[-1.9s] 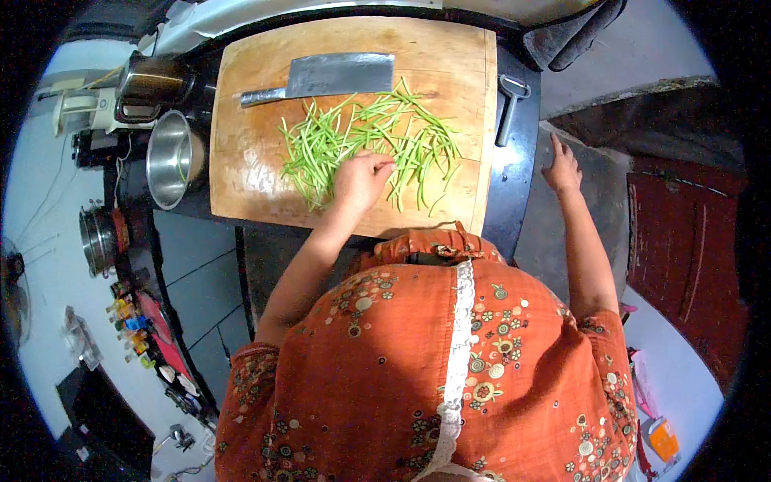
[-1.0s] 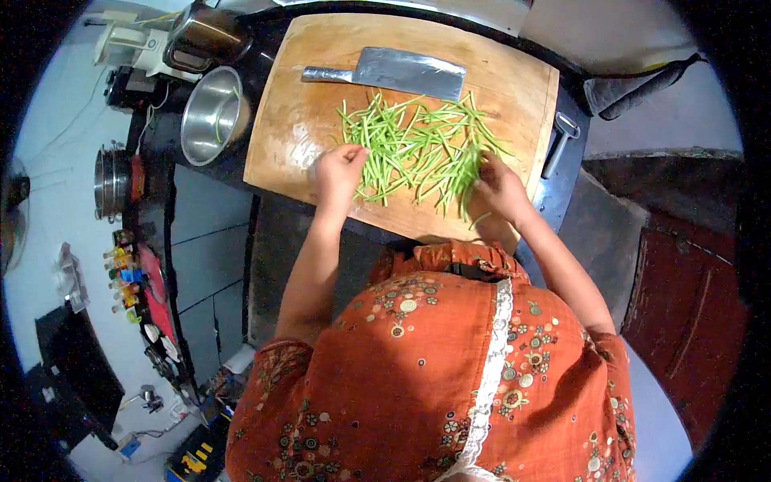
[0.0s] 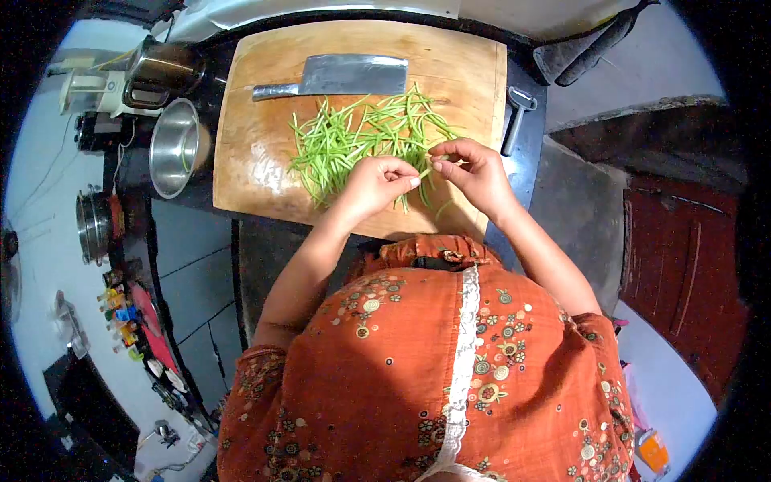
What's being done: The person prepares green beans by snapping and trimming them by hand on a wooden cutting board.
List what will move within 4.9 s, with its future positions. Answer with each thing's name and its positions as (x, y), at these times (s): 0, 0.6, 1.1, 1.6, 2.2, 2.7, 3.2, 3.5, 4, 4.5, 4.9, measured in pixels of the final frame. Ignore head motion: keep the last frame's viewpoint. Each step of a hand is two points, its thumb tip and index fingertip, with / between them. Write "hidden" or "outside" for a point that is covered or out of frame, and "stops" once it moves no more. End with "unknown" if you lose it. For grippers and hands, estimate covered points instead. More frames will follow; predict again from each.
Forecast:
green bean: (423, 174) (444, 161) (427, 156) (439, 169) hidden hidden hidden hidden hidden hidden hidden
left hand: (418, 179)/(417, 178) (374, 145)/(374, 138) (422, 165)/(422, 158) (433, 174)/(431, 167) (331, 170)/(326, 162) (346, 192)/(343, 189) (343, 202)/(333, 206) (353, 195)/(347, 199) (395, 201)/(391, 201) (422, 199)/(417, 188) (396, 163)/(400, 161)
right hand: (437, 164)/(437, 154) (462, 161)/(458, 156) (439, 163)/(439, 162) (445, 163)/(443, 169) (549, 162)/(553, 155) (532, 156)/(534, 155) (530, 166)/(530, 166) (524, 167)/(524, 167) (493, 162)/(489, 158) (436, 168)/(439, 170) (452, 167)/(455, 172)

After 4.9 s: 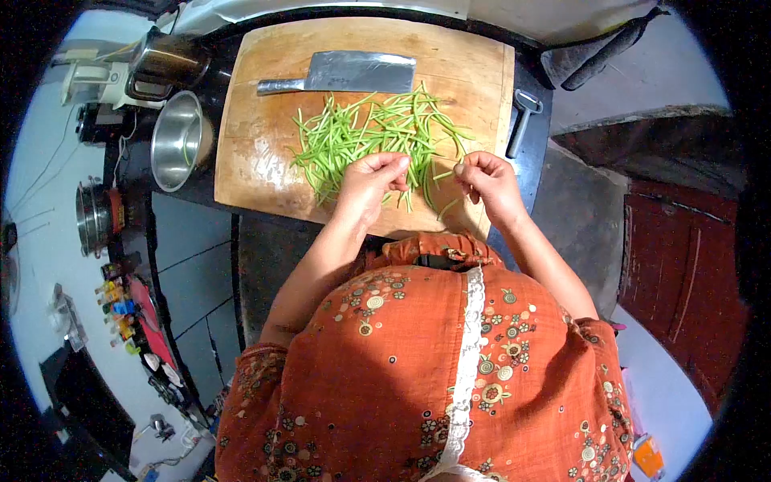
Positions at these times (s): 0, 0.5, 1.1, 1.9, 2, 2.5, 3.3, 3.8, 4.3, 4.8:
green bean: (445, 175) (430, 156) (443, 157) (432, 163) (434, 162) (439, 159) (428, 167) hidden hidden hidden
left hand: (403, 161)/(407, 159) (371, 155)/(359, 136) (335, 104)/(327, 108) (410, 150)/(414, 130) (412, 156)/(417, 143) (377, 119)/(387, 117) (431, 164)/(430, 155) (403, 139)/(404, 133) (378, 150)/(371, 134) (332, 141)/(324, 144)
right hand: (459, 167)/(461, 173) (440, 156)/(446, 167) (452, 162)/(457, 172) (441, 165)/(438, 170) (443, 163)/(440, 169) (451, 159)/(446, 166) (446, 155)/(445, 154) (512, 150)/(510, 150) (559, 161)/(558, 146) (552, 177)/(551, 153)

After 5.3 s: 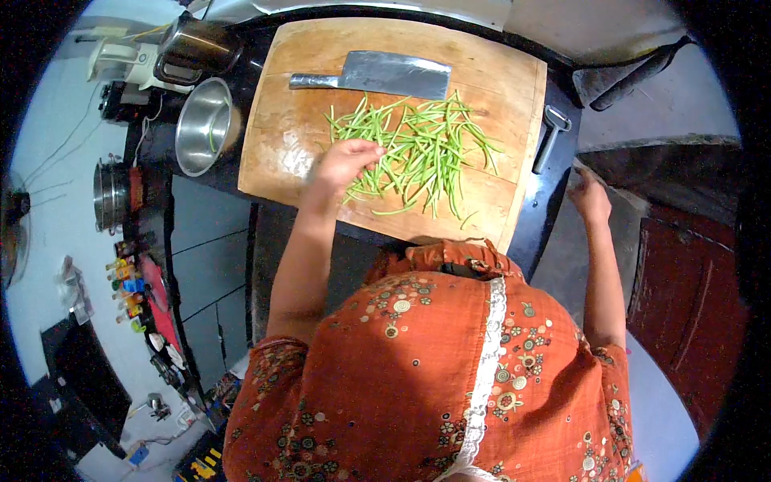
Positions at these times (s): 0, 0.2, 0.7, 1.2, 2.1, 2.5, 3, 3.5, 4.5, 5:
left hand: (382, 151)/(382, 152) (394, 157)/(386, 147) (431, 168)/(439, 146) (384, 126)/(376, 125) (375, 144)/(366, 141) (418, 164)/(414, 158) (455, 189)/(454, 185) (415, 146)/(417, 144) (470, 195)/(467, 190) (421, 159)/(410, 158)
right hand: (576, 195)/(579, 171) (574, 179)/(578, 165) (573, 190)/(574, 188) (569, 194)/(570, 191) (562, 188)/(563, 186) (518, 166)/(516, 159) (479, 185)/(479, 182) (489, 182)/(486, 184) (476, 188)/(476, 189) (541, 181)/(536, 185)

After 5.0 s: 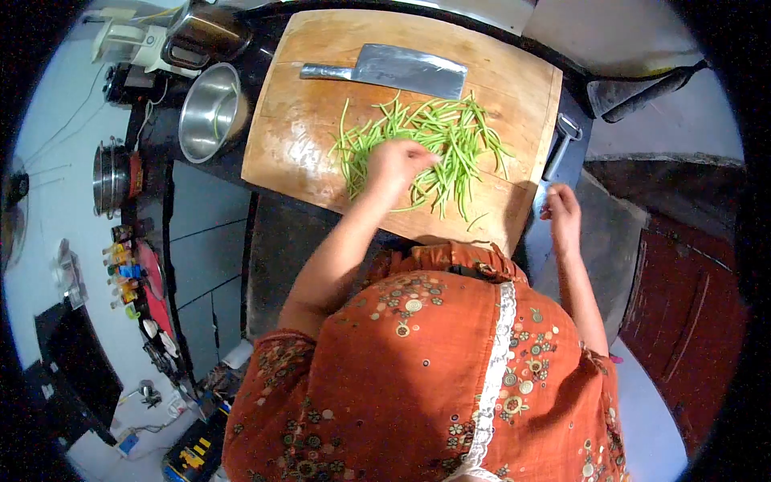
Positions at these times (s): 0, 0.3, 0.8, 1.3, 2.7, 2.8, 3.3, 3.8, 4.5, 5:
pile of green beans: (420, 148) (420, 148) (420, 148) (420, 148) (420, 148) (420, 148) (425, 148) (435, 146) stops
green bean: (343, 116) (343, 114) (479, 186) (491, 192) hidden hidden hidden hidden hidden hidden
left hand: (434, 158)/(422, 157) (344, 125)/(334, 125) (460, 184)/(458, 177) (448, 162)/(449, 159) (454, 174)/(455, 171) (430, 159)/(430, 151) (368, 145)/(348, 124) (419, 155)/(421, 141) (457, 164)/(461, 161) (453, 165)/(456, 157)
right hand: (551, 189)/(546, 192) (591, 207)/(581, 221) (499, 188)/(499, 172) (501, 191)/(496, 199) (526, 194)/(527, 196) (554, 192)/(555, 184) (582, 191)/(585, 186) (491, 130)/(497, 127) (469, 180)/(472, 184) (469, 170)/(465, 175)

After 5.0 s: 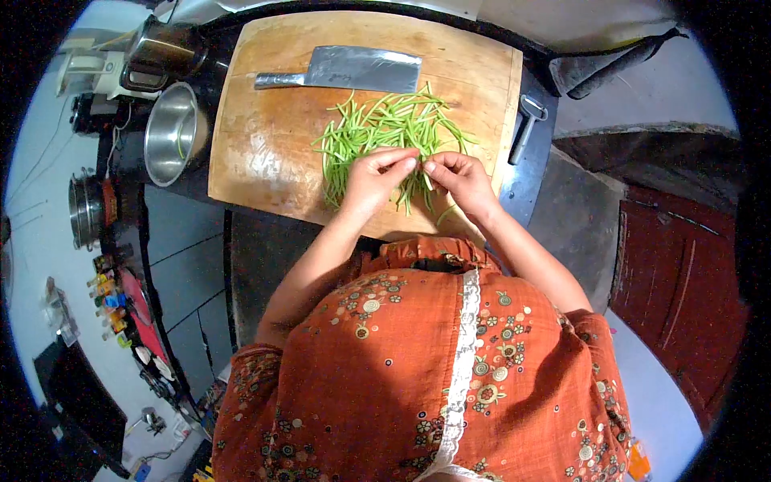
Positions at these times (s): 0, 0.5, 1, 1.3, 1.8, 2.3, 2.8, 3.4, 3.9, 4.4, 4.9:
green bean: hidden hidden hidden hidden hidden (440, 145) (440, 159) (460, 162) (444, 159) (444, 174) hidden
left hand: (409, 161)/(412, 152) (417, 166)/(420, 157) (402, 152)/(403, 146) (408, 113)/(404, 104) (408, 106)/(410, 103) (427, 149)/(424, 141) (427, 160)/(428, 153) (371, 124)/(375, 119) (438, 162)/(438, 152) (439, 170)/(440, 165) (388, 150)/(383, 147)
right hand: (426, 164)/(423, 169) (432, 164)/(429, 167) (480, 161)/(475, 163) (553, 172)/(555, 173) (542, 158)/(536, 160) (455, 148)/(453, 160) (454, 151)/(455, 163) (472, 158)/(470, 174) (456, 163)/(448, 165) (452, 167)/(455, 168) (530, 167)/(535, 169)

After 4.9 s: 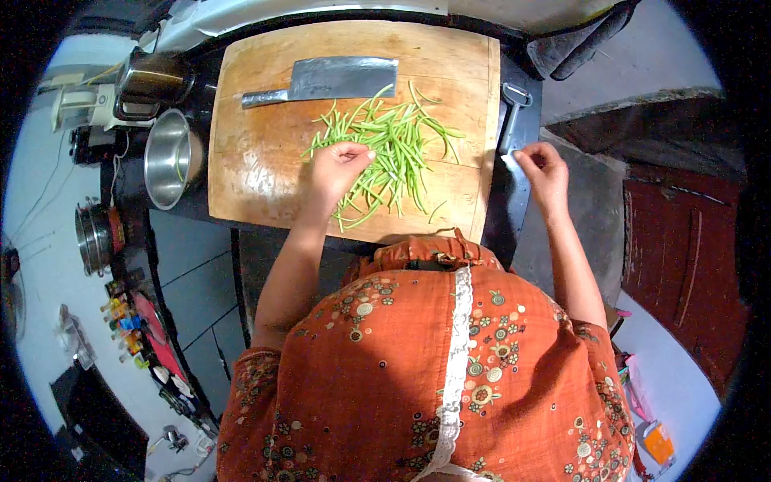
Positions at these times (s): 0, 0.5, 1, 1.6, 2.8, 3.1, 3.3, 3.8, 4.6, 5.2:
green bean: hidden hidden hidden (446, 135) (426, 151) (431, 151) hidden hidden hidden hidden
green bean: hidden hidden hidden hidden (358, 221) (358, 221) (358, 218) (359, 208) (387, 168) (402, 158)
left hand: (372, 154)/(367, 153) (357, 136)/(353, 130) (409, 101)/(412, 96) (423, 130)/(422, 126) (338, 156)/(333, 142) (332, 187)/(327, 180) (364, 219)/(360, 212) (355, 189)/(358, 188) (380, 165)/(386, 161) (388, 156)/(395, 156)
right hand: (516, 155)/(522, 157) (557, 157)/(559, 143) (553, 166)/(558, 153) (469, 139)/(467, 131) (441, 158)/(436, 153) (443, 165)/(443, 150) (435, 174)/(435, 166) (424, 179)/(423, 173) (400, 162)/(403, 162) (417, 159)/(419, 164)

